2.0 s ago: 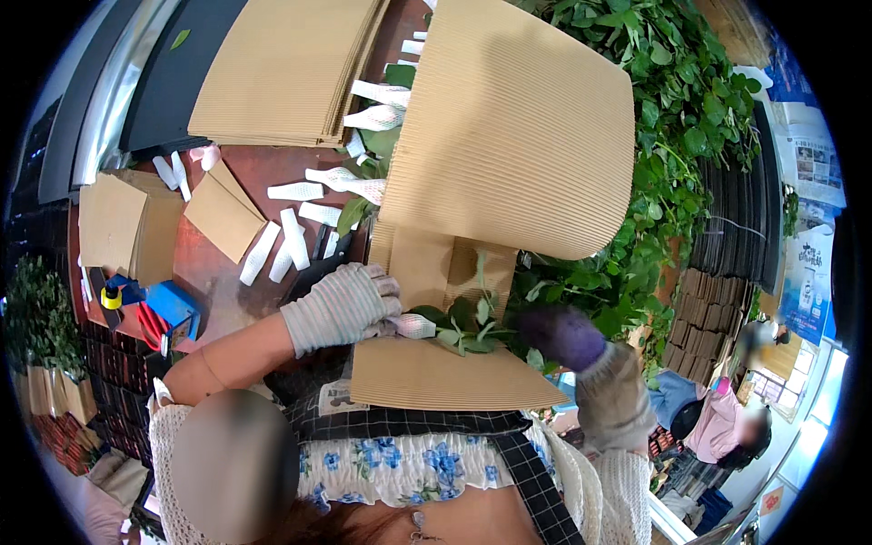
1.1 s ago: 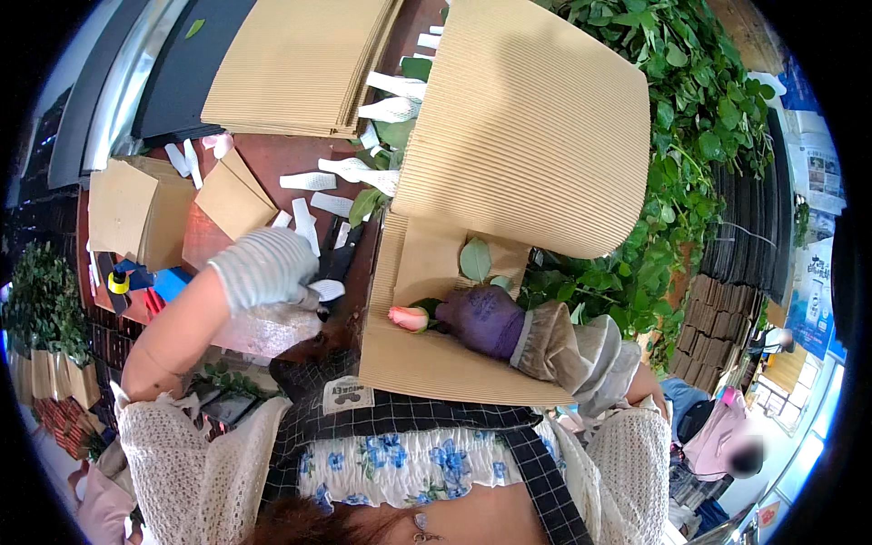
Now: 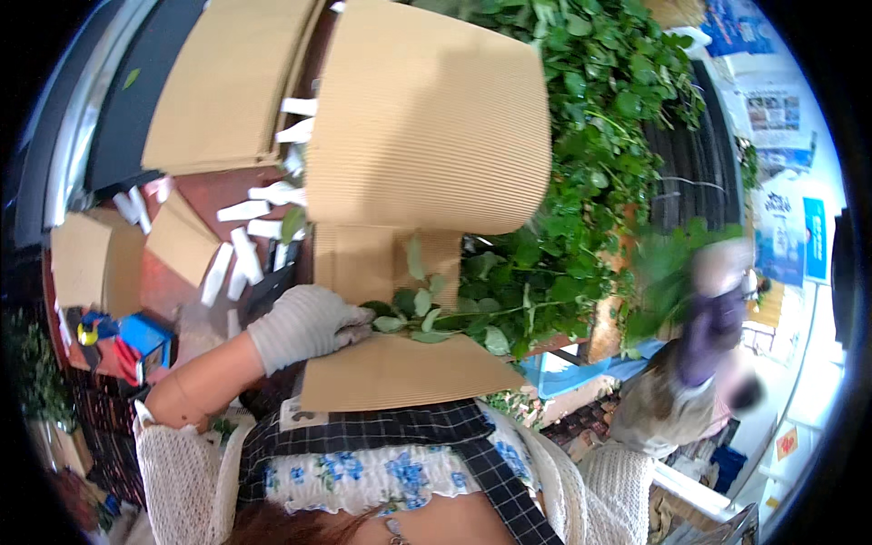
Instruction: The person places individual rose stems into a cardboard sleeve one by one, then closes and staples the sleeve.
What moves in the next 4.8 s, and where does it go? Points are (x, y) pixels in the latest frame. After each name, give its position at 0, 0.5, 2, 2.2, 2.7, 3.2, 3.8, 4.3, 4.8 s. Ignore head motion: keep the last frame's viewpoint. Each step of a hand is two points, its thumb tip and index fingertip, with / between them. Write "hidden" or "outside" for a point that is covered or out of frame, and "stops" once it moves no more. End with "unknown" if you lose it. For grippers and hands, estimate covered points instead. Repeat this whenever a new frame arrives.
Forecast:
pink rose stem: (681, 272) (439, 298) (458, 313) stops
pink rose stem: hidden hidden (535, 227) (619, 184) (686, 230) (507, 305) (548, 247) (448, 280) (441, 275)
white mesh bud sleeve: (722, 263) (353, 307) hidden hidden hidden hidden hidden hidden hidden
white mesh bud sleeve: hidden hidden hidden hidden (593, 183) (401, 365) (444, 219) (342, 279) (256, 255)
left hand: (361, 339)/(357, 323) (344, 320)/(338, 295) (361, 328)/(360, 303) (365, 329)/(355, 306) (361, 319)/(350, 305) (358, 317)/(352, 303) (365, 321)/(352, 304) (345, 296)/(345, 276) (250, 268)/(236, 250)
right hand: (686, 289)/(683, 260) (399, 311)/(390, 301) (538, 209)/(530, 199) (651, 218)/(649, 193) (778, 303)/(784, 278) (615, 280)/(613, 251) (525, 277)/(516, 257) (400, 287)/(396, 275) (398, 287)/(390, 272)

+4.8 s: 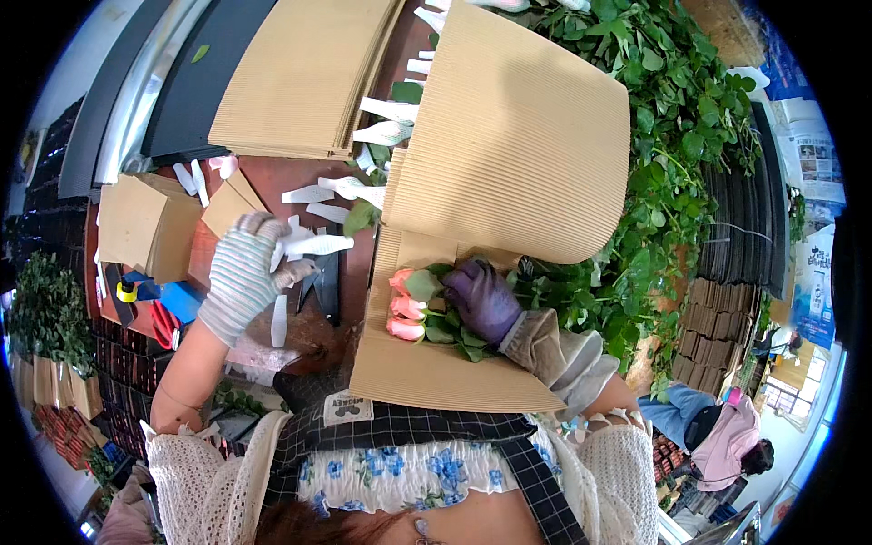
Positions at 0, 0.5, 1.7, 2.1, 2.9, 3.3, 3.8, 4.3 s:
corrugated cardboard sleeve: (484, 218) (484, 218) (543, 165) (485, 212) stops
pink rose stem: hidden hidden (682, 158) (669, 146) (581, 294) (520, 281) (520, 295) (520, 295)
white mesh bud sleeve: (316, 245) (335, 209) hidden hidden hidden hidden hidden hidden
white mesh bud sleeve: hidden hidden hidden (575, 57) hidden hidden (353, 255) (353, 255)
left hand: (309, 257)/(297, 237) (408, 330)/(412, 310) (506, 264)/(519, 223) (556, 160)/(530, 73) (401, 298)/(409, 272) (405, 303)/(413, 287) (403, 324)/(398, 309) (419, 326)/(422, 295)
right hand: (451, 296)/(445, 280) (449, 304)/(436, 286) (674, 158)/(667, 133) (719, 235)/(718, 203) (546, 299)/(524, 268) (460, 282)/(446, 266) (457, 304)/(448, 291) (449, 309)/(450, 302)

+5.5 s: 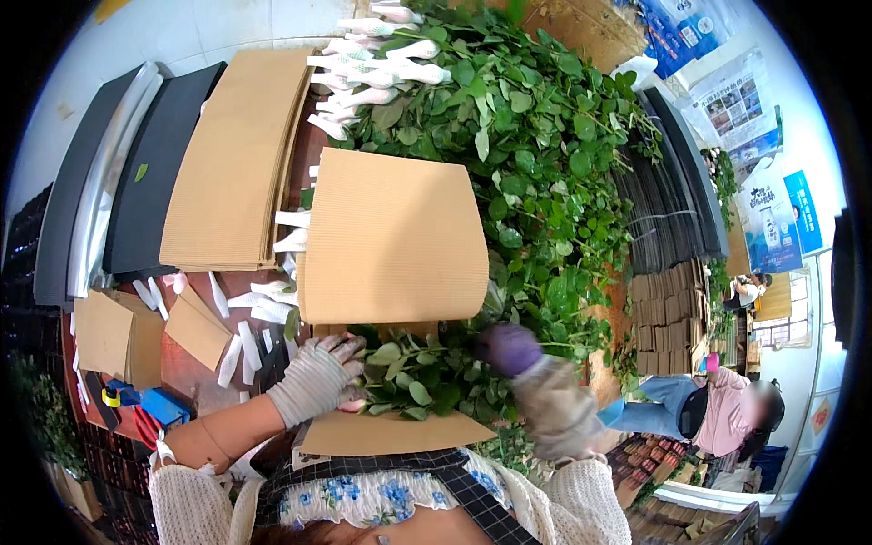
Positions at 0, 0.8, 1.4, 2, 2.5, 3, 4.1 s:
pink rose stem: hidden (446, 190) (461, 321) (436, 328) (430, 319) (419, 332) hidden
small cardboard divider: (196, 328) (196, 328) (196, 328) (196, 328) (196, 328) (196, 328) (380, 362)
white mesh bud sleeve: hidden (372, 183) (383, 311) (246, 411) stops
left hand: (359, 398)/(355, 368) (366, 408)/(367, 380) (271, 320)/(415, 274) (367, 388)/(357, 362) (344, 373)/(335, 357) (266, 293)/(277, 275) (193, 349)/(204, 309)
right hand: (480, 350)/(482, 344) (414, 182)/(413, 174) (455, 317)/(414, 283) (400, 338)/(372, 326) (401, 346)/(374, 322) (399, 353)/(379, 332) (373, 391)/(353, 358)

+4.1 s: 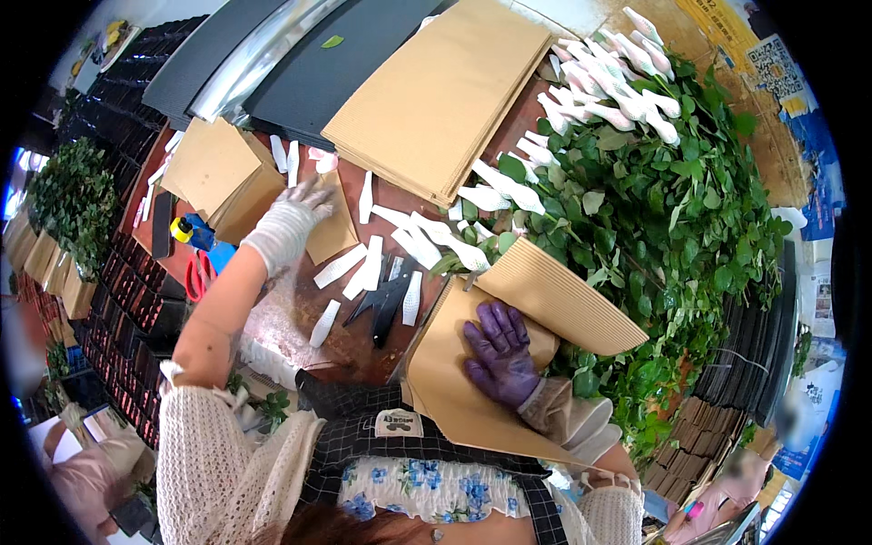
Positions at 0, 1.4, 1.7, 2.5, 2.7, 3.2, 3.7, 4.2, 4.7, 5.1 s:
corrugated cardboard sleeve: (525, 283) (548, 301) (546, 303) (557, 316) (567, 312) (559, 309) stops
small cardboard divider: (497, 347) (503, 352) (502, 353) (520, 361) stops
pink rose stem: hidden hidden hidden hidden hidden (555, 300) (672, 288) (739, 406) (761, 363) (732, 400)
white mesh bud sleeve: hidden hidden hidden hidden hidden hidden (714, 200) (761, 295) (781, 393) (780, 460)
left hand: (302, 230)/(337, 199) (445, 338)/(443, 318) (439, 347)/(438, 301) (463, 348)/(493, 321) (449, 372)/(484, 334) (466, 368)/(483, 348) (467, 374)/(483, 355) (452, 371)/(485, 336) stops
right hand: (465, 368)/(469, 329) (462, 387)/(475, 334) (458, 385)/(471, 334) (467, 410)/(474, 390) (517, 439)/(516, 407) (565, 300)/(564, 290) (645, 303)/(654, 283) (767, 408)/(780, 397) (764, 377)/(769, 368) (740, 406)/(743, 401)

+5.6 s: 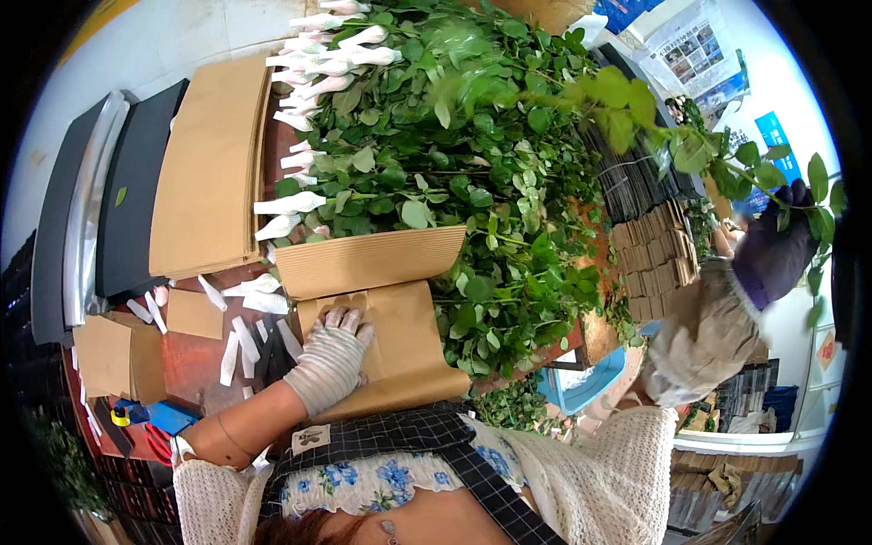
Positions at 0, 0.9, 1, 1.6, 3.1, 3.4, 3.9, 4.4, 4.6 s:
pink rose stem: (654, 129) (431, 369) (429, 367) (424, 362) (394, 360) stops
pink rose stem: hidden hidden hidden (332, 271) (332, 271) (332, 271) (326, 259) (656, 198) (509, 275)
white mesh bud sleeve: (603, 284) (350, 392) (352, 388) (354, 387) (222, 393) stops
white mesh bud sleeve: hidden hidden hidden (246, 288) (246, 288) (246, 288) (248, 273) (304, 291) (369, 309)
left hand: (361, 376)/(362, 327) (349, 339)/(347, 335) (350, 341)/(347, 337) (344, 388)/(333, 376) (355, 404)/(363, 387) (360, 392)/(367, 379) (361, 378)/(368, 364) (354, 387)/(358, 377) (358, 389)/(353, 374)
right hand: (789, 194)/(796, 179) (409, 387)/(392, 378) (407, 385)/(390, 377) (396, 373)/(386, 371) (384, 196)/(379, 190) (374, 251)/(372, 245) (336, 270)/(328, 261) (717, 145)/(715, 122) (529, 297)/(499, 280)

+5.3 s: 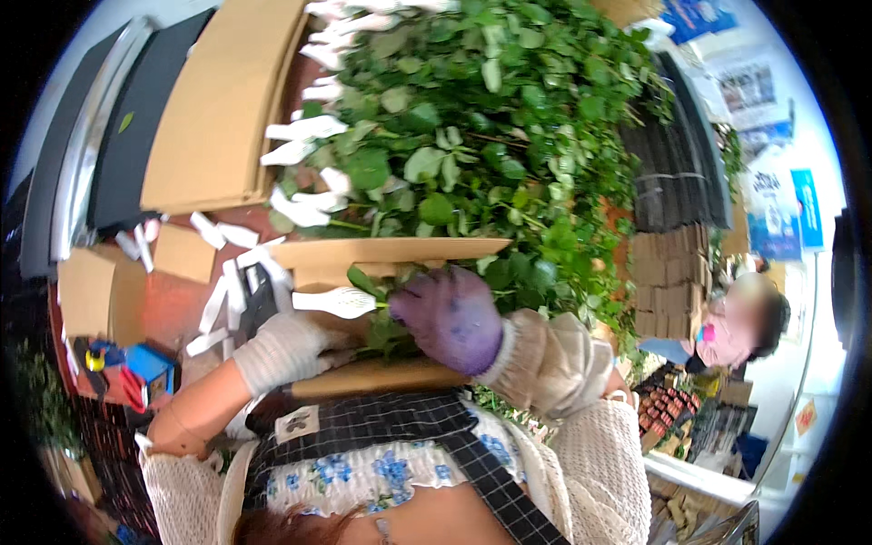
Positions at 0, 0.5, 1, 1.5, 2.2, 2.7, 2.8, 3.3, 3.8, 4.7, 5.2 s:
pink rose stem: (436, 308) (418, 314) (415, 315) (420, 320) stops
pink rose stem: (395, 229) (395, 229) (395, 229) (395, 229) (395, 229) (395, 229) (379, 228) (457, 163) (732, 169) (443, 301) (436, 294)
white mesh bud sleeve: (334, 302) (338, 327) hidden hidden hidden hidden hidden hidden hidden hidden hidden
left hand: (347, 360)/(350, 339) (321, 342)/(311, 326) (342, 357)/(355, 346) (343, 350)/(347, 314) (353, 370)/(359, 333) (359, 364)/(372, 326) (356, 366)/(371, 328) (353, 366)/(362, 331) (352, 356)/(361, 324) (303, 322)/(302, 308) (320, 318)/(316, 308)
right hand: (406, 312)/(403, 304) (384, 332)/(388, 326) (389, 328)/(379, 312) (395, 342)/(375, 329) (485, 204)/(466, 190) (388, 195)/(381, 180) (360, 233)/(360, 222) (427, 172)/(425, 160) unknown

